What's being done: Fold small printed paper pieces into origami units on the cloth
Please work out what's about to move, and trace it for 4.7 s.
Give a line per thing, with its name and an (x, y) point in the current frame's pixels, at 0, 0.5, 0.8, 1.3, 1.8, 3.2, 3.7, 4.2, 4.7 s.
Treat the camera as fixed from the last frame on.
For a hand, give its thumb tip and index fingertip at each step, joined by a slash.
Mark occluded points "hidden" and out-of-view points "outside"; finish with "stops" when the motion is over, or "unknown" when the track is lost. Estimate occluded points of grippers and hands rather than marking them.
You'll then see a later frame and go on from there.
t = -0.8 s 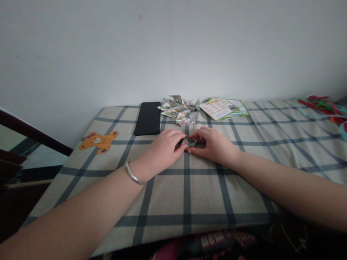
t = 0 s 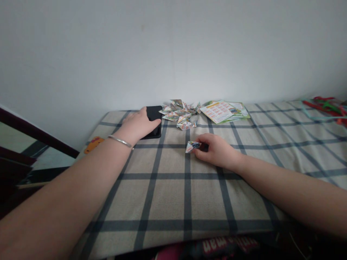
left hand: (160, 120)/(149, 114) (165, 116)/(146, 105) (161, 116)/(147, 108) (145, 127)/(151, 119) (150, 117)/(149, 111) (189, 143)/(187, 147) (190, 146)/(190, 148) (186, 147)/(188, 148) (185, 147)/(185, 149)
right hand: (192, 151)/(195, 152) (193, 150)/(197, 153) (196, 149)/(195, 147) (195, 148)/(193, 142) (194, 148)/(192, 140) (195, 147)/(192, 146) (195, 148)/(193, 147) (198, 148)/(197, 146) (201, 146)/(198, 145)

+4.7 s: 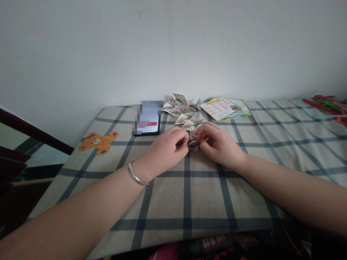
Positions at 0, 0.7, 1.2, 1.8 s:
left hand: (185, 144)/(186, 146) (187, 138)/(190, 131) (189, 137)/(190, 132) (191, 143)/(194, 136)
right hand: (202, 143)/(199, 142) (207, 139)/(205, 135) (203, 140)/(196, 139) (197, 144)/(194, 141)

